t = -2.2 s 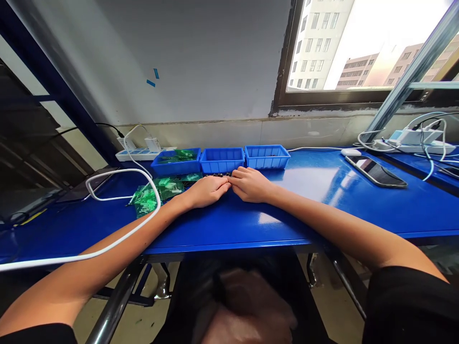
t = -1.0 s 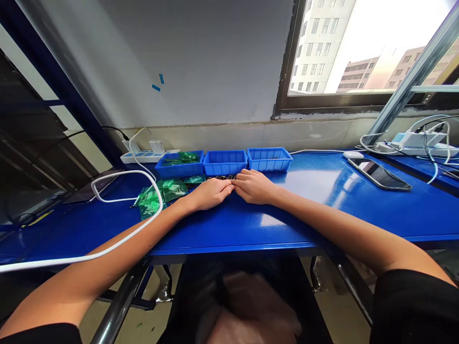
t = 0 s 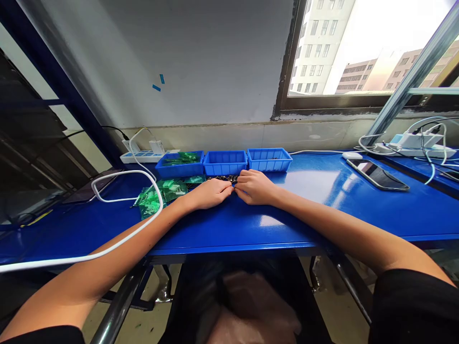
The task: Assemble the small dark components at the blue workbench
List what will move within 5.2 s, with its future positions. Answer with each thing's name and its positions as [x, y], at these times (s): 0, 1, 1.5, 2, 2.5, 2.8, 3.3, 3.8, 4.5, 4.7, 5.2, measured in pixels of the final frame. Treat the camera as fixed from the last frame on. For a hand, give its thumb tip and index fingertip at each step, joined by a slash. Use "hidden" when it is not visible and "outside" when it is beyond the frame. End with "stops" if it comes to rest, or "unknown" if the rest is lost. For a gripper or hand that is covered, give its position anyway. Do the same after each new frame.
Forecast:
right hand: [234, 190]/[240, 194] [235, 189]/[241, 193] [235, 190]/[241, 194] [235, 189]/[240, 193] [234, 187]/[240, 190] [234, 187]/[241, 191] [233, 187]/[239, 192] [233, 187]/[239, 190] [234, 191]/[239, 196] [233, 192]/[239, 196] [233, 186]/[234, 184]

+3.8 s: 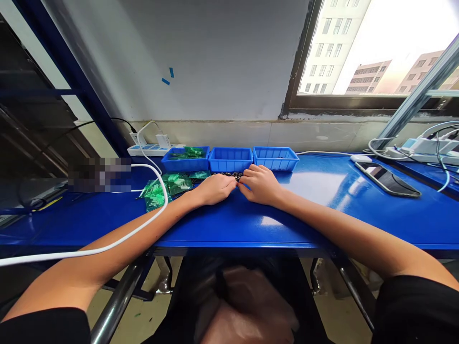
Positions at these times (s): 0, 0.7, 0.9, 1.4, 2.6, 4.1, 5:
left hand: [235, 182]/[229, 194] [235, 185]/[227, 194] [235, 185]/[227, 194] [236, 181]/[228, 193] [236, 180]/[228, 191] [234, 179]/[232, 191] [237, 182]/[235, 180]
right hand: [238, 184]/[243, 188] [239, 188]/[243, 193] [238, 188]/[244, 193] [238, 183]/[239, 181] [238, 181]/[239, 183] [240, 180]/[239, 181] [240, 178]/[239, 178]

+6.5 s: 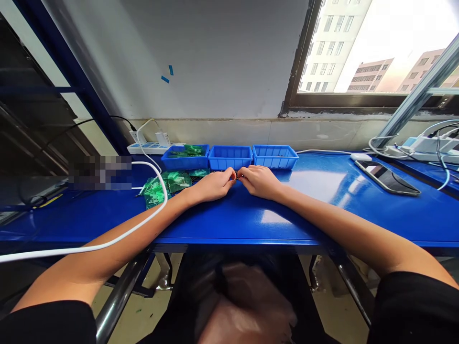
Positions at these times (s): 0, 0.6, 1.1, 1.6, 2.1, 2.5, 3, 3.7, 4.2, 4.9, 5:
small dark component: [237, 174] [237, 174] [236, 175] [238, 174] [237, 174] [237, 174] [237, 176] [289, 151] hidden hidden hidden
left hand: [234, 181]/[234, 181] [235, 184]/[235, 182] [234, 181]/[234, 178] [234, 180]/[234, 180] [235, 182]/[236, 181] [234, 179]/[234, 181] [234, 178]/[236, 179] [215, 160]/[217, 161] [221, 177]/[223, 177] [235, 183]/[234, 186] [236, 184]/[235, 187]
right hand: [240, 179]/[238, 178] [239, 178]/[237, 177] [238, 180]/[238, 178] [239, 179]/[238, 177] [239, 179]/[239, 180] [239, 179]/[238, 179] [241, 177]/[239, 179] [292, 151]/[287, 151] [282, 150]/[280, 152] [237, 187]/[237, 186] [238, 186]/[238, 187]

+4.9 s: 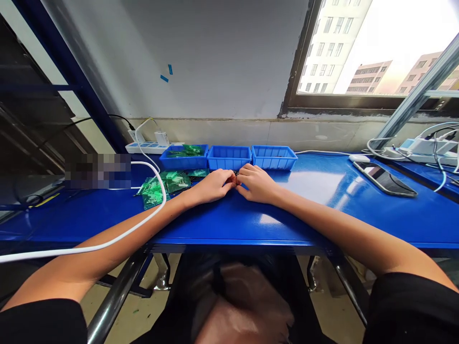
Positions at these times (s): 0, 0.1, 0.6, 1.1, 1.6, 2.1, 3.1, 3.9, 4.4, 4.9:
left hand: [233, 184]/[233, 186] [235, 184]/[233, 187] [230, 181]/[229, 180] [228, 184]/[228, 187] [229, 187]/[228, 188] [229, 186]/[228, 188] [230, 187]/[221, 191] stops
right hand: [236, 187]/[236, 186] [236, 186]/[236, 187] [236, 184]/[239, 186] [240, 180]/[240, 184] [239, 178]/[239, 183] [236, 181]/[237, 186] [235, 182]/[235, 184] [235, 184]/[233, 185] stops

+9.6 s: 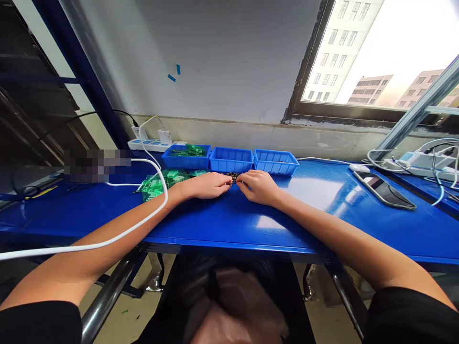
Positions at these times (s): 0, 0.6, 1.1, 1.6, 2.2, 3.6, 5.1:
right hand: [238, 183]/[237, 185] [235, 188]/[231, 184] [232, 193]/[236, 190] [231, 193]/[234, 190] [233, 191]/[235, 190] stops

